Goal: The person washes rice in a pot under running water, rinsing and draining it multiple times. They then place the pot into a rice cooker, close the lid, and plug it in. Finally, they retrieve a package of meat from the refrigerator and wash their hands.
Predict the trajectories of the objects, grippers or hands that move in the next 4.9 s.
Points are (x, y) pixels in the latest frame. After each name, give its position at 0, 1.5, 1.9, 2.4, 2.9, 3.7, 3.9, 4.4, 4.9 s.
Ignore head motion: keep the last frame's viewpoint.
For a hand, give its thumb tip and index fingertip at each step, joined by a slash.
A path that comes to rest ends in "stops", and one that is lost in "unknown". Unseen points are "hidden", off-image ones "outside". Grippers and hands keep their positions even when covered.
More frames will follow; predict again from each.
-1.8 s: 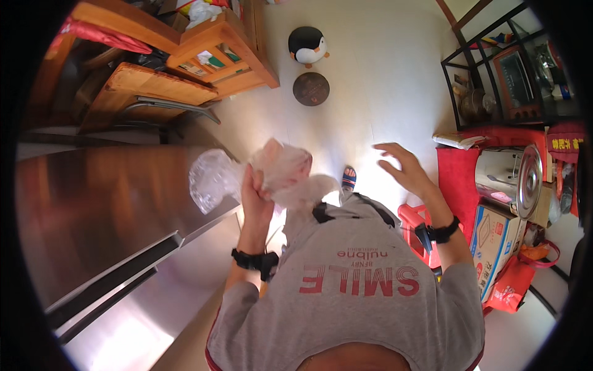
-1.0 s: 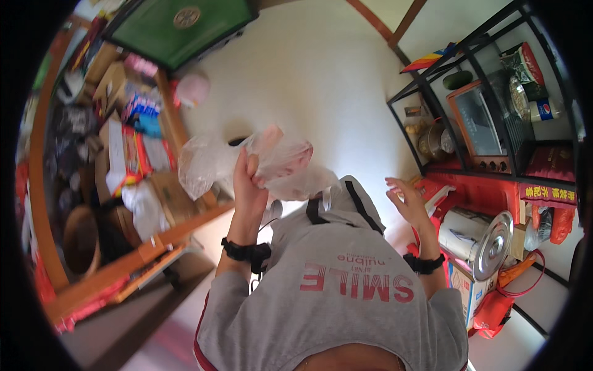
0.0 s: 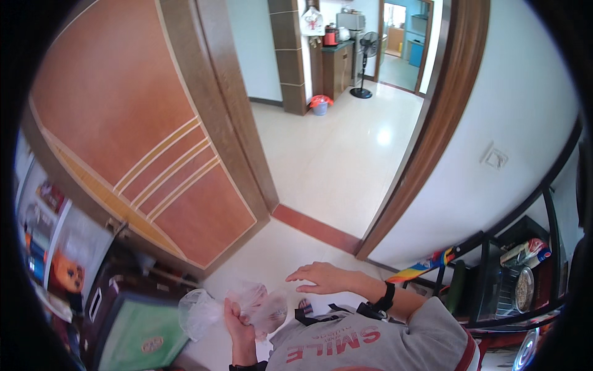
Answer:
clear plastic bag of meat: (248, 309) (362, 79) (376, 69) (389, 62) (398, 57) (401, 50) (400, 47) (394, 44) (376, 34)
left hand: (225, 299)/(232, 307) (366, 72)/(362, 75) (375, 62)/(372, 64) (388, 56)/(385, 57) (395, 52)/(395, 53) (398, 47)/(398, 48) (397, 44)/(397, 45) (389, 40)/(390, 41) (372, 30)/(373, 32)
right hand: (299, 289)/(289, 279) (364, 78)/(367, 81) (379, 67)/(378, 68) (410, 68)/(410, 70) (416, 65)/(416, 66) (413, 56)/(413, 57) (412, 52)/(411, 53) (410, 49)/(409, 50) (406, 48)/(405, 49)

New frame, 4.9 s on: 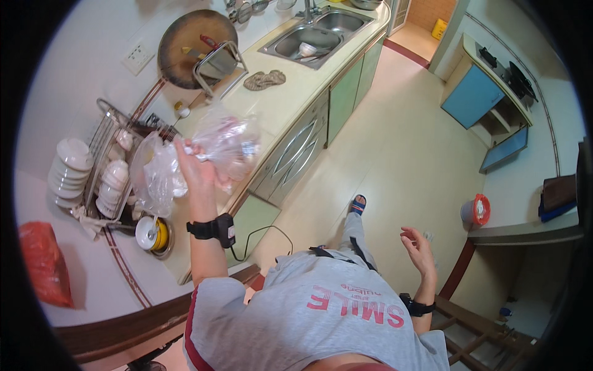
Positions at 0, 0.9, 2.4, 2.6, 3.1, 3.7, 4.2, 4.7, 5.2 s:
clear plastic bag of meat: (211, 153) (219, 143) (231, 114) stops
grey-brown dishcloth: (265, 80) (265, 80) (265, 80) (265, 80) (265, 80) (265, 80) (258, 83) (279, 72) (279, 73)
curved chrome faucet spout: (309, 7) (309, 7) (309, 7) (309, 7) outside outside stops
chrome faucet handle: hidden outside outside outside outside (319, 2) stops
left hand: (177, 140)/(187, 146) (197, 143)/(200, 142) (325, 91)/(317, 120) (301, 62)/(292, 79) outside (287, 17)/(269, 16) (269, 94)/(260, 94) (275, 81)/(270, 85) (276, 81)/(271, 85)
right hand: (404, 238)/(404, 229) (397, 85)/(393, 82) (306, 4)/(308, 8) (317, 8)/(316, 9) (315, 0)/(316, 4) (320, 3)/(320, 5) stops

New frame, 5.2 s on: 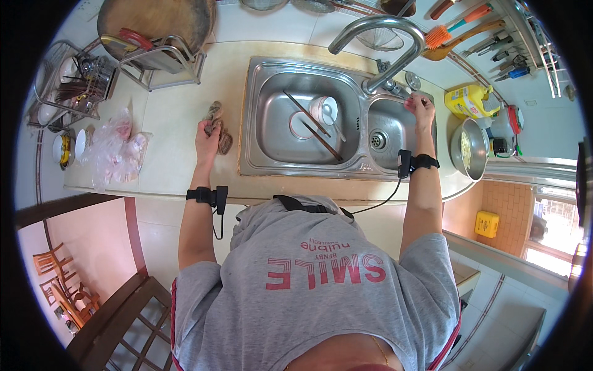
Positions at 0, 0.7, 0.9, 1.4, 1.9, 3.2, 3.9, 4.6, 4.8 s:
grey-brown dishcloth: (218, 128) (218, 128) (217, 128) (217, 127) (226, 113) (311, 84) (343, 101) (351, 137) (349, 141)
left hand: (218, 125)/(213, 123) (219, 125)/(213, 122) (219, 125)/(213, 122) (219, 125)/(213, 122) (225, 110)/(223, 107) (313, 80)/(322, 81) (283, 109)/(285, 116) (295, 139)/(292, 137) (292, 134)/(284, 132)

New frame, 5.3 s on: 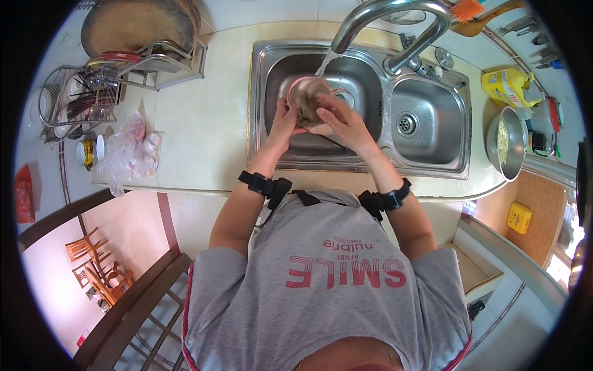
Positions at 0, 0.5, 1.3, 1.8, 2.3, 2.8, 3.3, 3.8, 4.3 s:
grey-brown dishcloth: (311, 105) (325, 93) (328, 101) (329, 97) (326, 97) (324, 101) (347, 110) (330, 94) (338, 89)
small white bowl with red rim: (309, 98) (319, 97) (324, 106) (317, 92) (325, 109) (320, 109) (313, 106) (322, 110) (322, 112)
left hand: (298, 102)/(296, 98) (308, 95)/(309, 79) (308, 109)/(314, 87) (310, 101)/(307, 86) (319, 103)/(321, 87) (309, 114)/(311, 95) (305, 112)/(305, 102) (313, 110)/(316, 98) (324, 116)/(323, 116)
right hand: (324, 114)/(328, 96) (323, 94)/(325, 86) (331, 105)/(327, 92) (326, 103)/(322, 91) (333, 94)/(327, 84) (330, 105)/(329, 91) (341, 107)/(335, 104) (329, 115)/(330, 100) (331, 105)/(328, 95)

